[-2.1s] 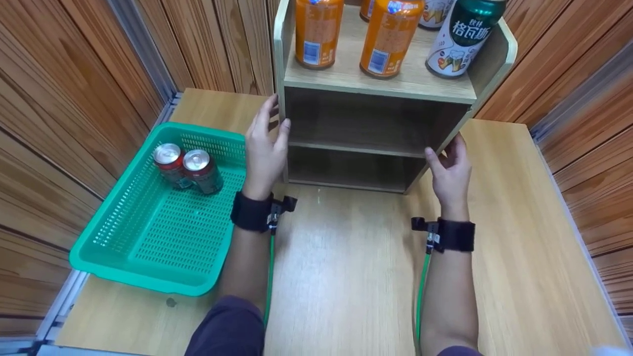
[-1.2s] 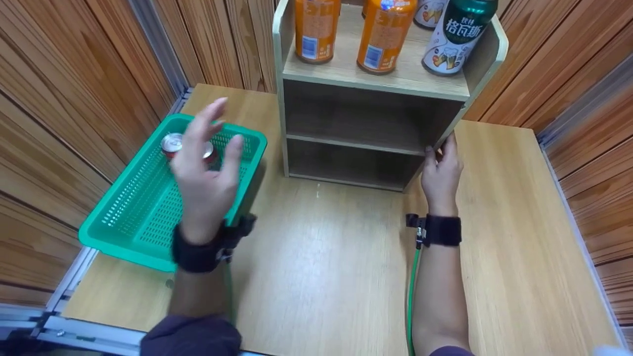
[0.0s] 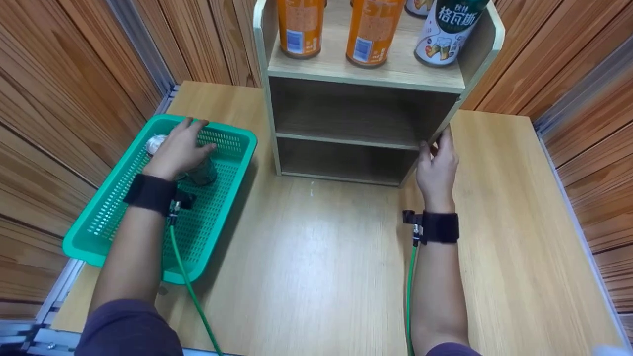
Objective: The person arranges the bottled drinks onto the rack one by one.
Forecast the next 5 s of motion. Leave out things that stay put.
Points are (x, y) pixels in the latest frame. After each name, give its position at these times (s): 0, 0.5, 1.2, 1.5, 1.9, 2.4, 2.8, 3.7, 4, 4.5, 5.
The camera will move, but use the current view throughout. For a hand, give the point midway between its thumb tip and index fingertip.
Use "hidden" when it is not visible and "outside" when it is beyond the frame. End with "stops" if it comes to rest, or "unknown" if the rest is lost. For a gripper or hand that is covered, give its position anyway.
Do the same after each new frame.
red soda can: (202, 169) (202, 170) (204, 169) (208, 166) (207, 163) (211, 142) (235, 150) (312, 200) (328, 212) (340, 225) (348, 233)
left hand: (218, 131) (219, 140) (215, 156) (217, 155) (217, 153) (219, 139) (247, 148) (319, 197) (333, 208) (345, 221) (351, 228)

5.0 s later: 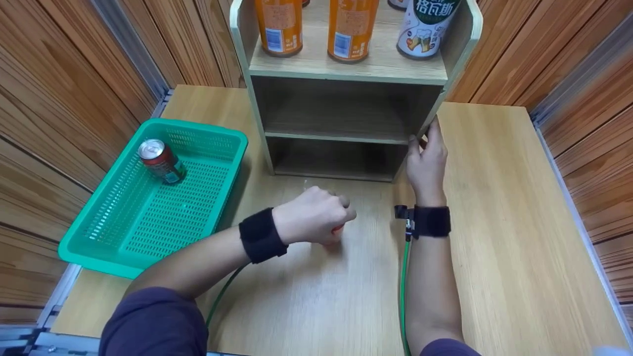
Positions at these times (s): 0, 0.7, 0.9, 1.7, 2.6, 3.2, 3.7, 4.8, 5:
left hand: (340, 224) (345, 230) (343, 230) (343, 232) (328, 166) (269, 110) stops
right hand: (425, 123) (425, 123) (425, 122) (425, 122) (424, 123) (454, 122) (431, 125) (340, 215) (337, 221)

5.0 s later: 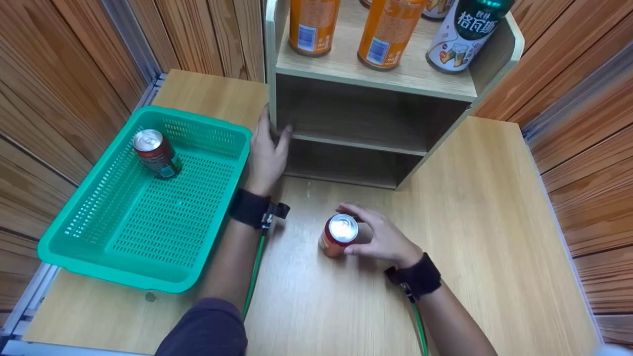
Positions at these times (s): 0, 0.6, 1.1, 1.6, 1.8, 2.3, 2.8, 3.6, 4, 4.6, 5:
red soda can: (338, 235) (339, 235) (341, 233) (357, 207) (368, 191) (386, 168) (374, 145) (327, 124) (313, 115) (311, 108) (311, 106)
left hand: (286, 114) (286, 114) (286, 115) (287, 114) (287, 115) (287, 116) (294, 121) (297, 125) (297, 122) stops
right hand: (348, 229) (341, 234) (343, 231) (361, 203) (371, 186) (390, 160) (379, 138) (332, 116) (317, 106) (319, 90) (317, 93)

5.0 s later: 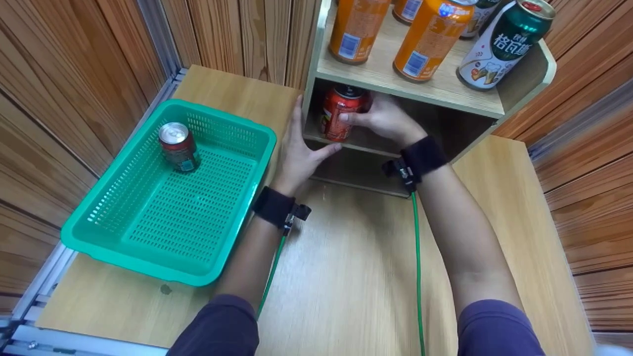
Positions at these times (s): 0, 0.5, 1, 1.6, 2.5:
right hand: (348, 99) (351, 100) (373, 114) (416, 142) unknown

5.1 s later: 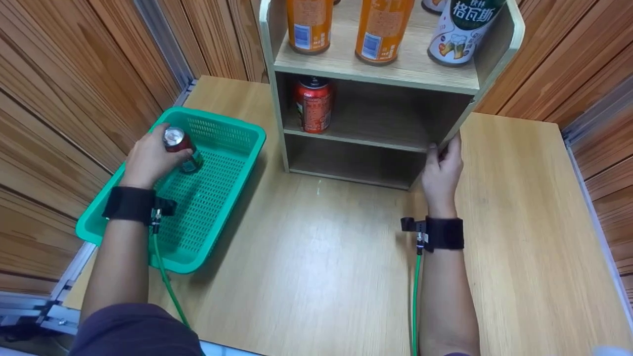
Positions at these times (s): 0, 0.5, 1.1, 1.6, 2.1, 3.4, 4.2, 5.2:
red soda can: (183, 149) (185, 150) (184, 152) (180, 122) (210, 117) (320, 166) (362, 188) (362, 201)
left hand: (184, 135) (188, 136) (186, 140) (183, 114) (214, 107) (329, 156) (373, 185) (372, 200)

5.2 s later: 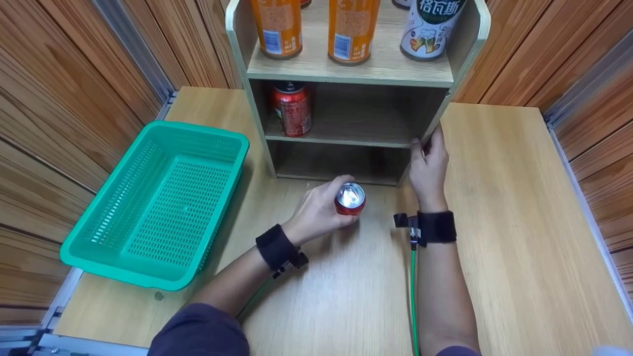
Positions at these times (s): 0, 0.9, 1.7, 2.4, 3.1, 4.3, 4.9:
red soda can: (349, 202) (344, 206) (344, 206) (344, 206) (338, 206) (378, 169) (382, 130)
left hand: (359, 200) (338, 175) (269, 109) stops
right hand: (427, 127) (427, 126) (426, 128) (412, 156) (337, 199) (379, 166) (386, 128)

